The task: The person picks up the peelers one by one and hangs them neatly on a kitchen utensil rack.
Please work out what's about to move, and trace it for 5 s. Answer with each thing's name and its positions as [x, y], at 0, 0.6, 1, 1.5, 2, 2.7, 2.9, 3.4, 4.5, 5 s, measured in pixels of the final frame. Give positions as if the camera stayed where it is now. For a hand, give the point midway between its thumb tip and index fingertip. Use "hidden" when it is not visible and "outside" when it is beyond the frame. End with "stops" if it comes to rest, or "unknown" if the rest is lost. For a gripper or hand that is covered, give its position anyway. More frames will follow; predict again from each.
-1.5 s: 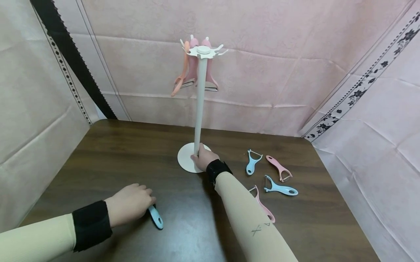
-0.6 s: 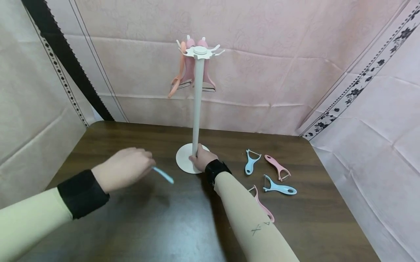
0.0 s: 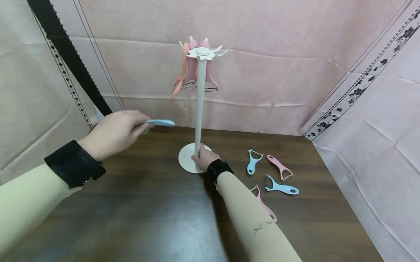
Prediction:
blue peeler: [154, 122] [154, 86] [172, 75] [175, 74] [176, 76] [185, 80] [192, 81] stops
left hand: [150, 128] [159, 97] [175, 88] [179, 85] [171, 91] [163, 101] [161, 112] [167, 139] [198, 158] [198, 156]
right hand: [193, 154] [194, 154] [193, 154] [193, 153] [194, 154] [194, 153] [194, 153] [194, 154] [252, 161] [254, 165]

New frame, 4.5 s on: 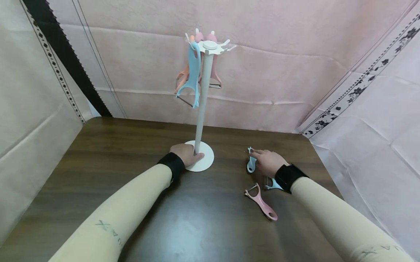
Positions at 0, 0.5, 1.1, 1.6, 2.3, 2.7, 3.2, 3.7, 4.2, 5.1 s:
blue peeler: [252, 162] [251, 162] [250, 164] [247, 161] [241, 160] [241, 157] [241, 133] [254, 86] [235, 69] [232, 59]
right hand: [252, 159] [254, 163] [253, 166] [252, 163] [246, 160] [247, 159] [243, 139] [248, 94] [233, 76] [227, 67]

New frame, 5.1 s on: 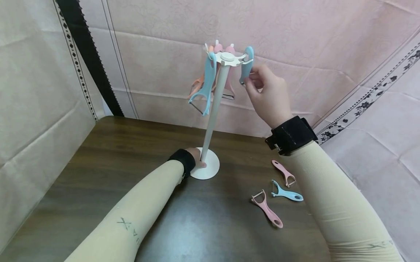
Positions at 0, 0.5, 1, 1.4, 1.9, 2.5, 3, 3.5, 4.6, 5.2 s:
blue peeler: [247, 68] [241, 72] [238, 73] [236, 79] stops
pink peeler: [284, 172] [284, 172] [284, 172] [284, 172] [284, 172] [284, 172] [281, 171] [281, 171] [277, 171] [271, 169]
right hand: [245, 75] [240, 81] [237, 82] [244, 83] [254, 125] [276, 161] [285, 173] [286, 174] [280, 173] [272, 169]

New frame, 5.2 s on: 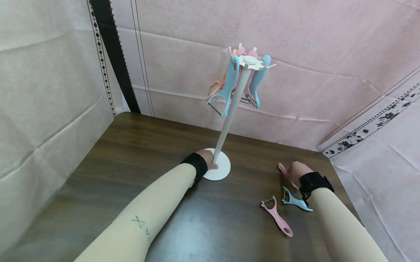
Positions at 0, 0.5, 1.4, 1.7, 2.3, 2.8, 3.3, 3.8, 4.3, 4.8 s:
pink peeler: [286, 174] [282, 153] [281, 100] [285, 81] [274, 78] [267, 80] [270, 82] [268, 82] [253, 87] [253, 87]
right hand: [285, 175] [281, 157] [280, 106] [283, 90] [271, 87] [267, 91] [268, 93] [266, 94] [278, 119] [282, 173]

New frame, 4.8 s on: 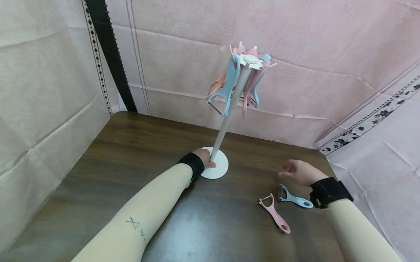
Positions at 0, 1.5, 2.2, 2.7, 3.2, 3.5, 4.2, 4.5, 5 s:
blue peeler: [295, 199] [292, 192] [292, 184] [294, 170] [293, 153] [295, 139] [289, 113] [277, 109] [251, 102]
right hand: [280, 171] [295, 198] [294, 187] [296, 172] [295, 153] [299, 139] [292, 110] [281, 106] [256, 97]

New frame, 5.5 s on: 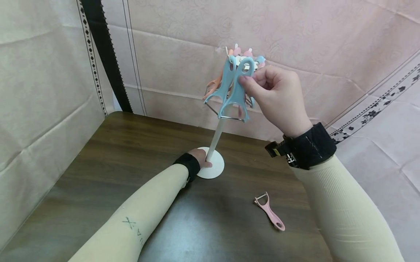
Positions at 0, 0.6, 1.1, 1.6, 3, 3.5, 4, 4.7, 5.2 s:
pink peeler: [269, 211] [269, 211] [269, 211] [269, 211] [269, 211] [270, 212] [268, 210] [263, 195] [273, 180]
right hand: [242, 84] [243, 84] [241, 89] [243, 93] [268, 202] [273, 220] [271, 218] [265, 201] [274, 186]

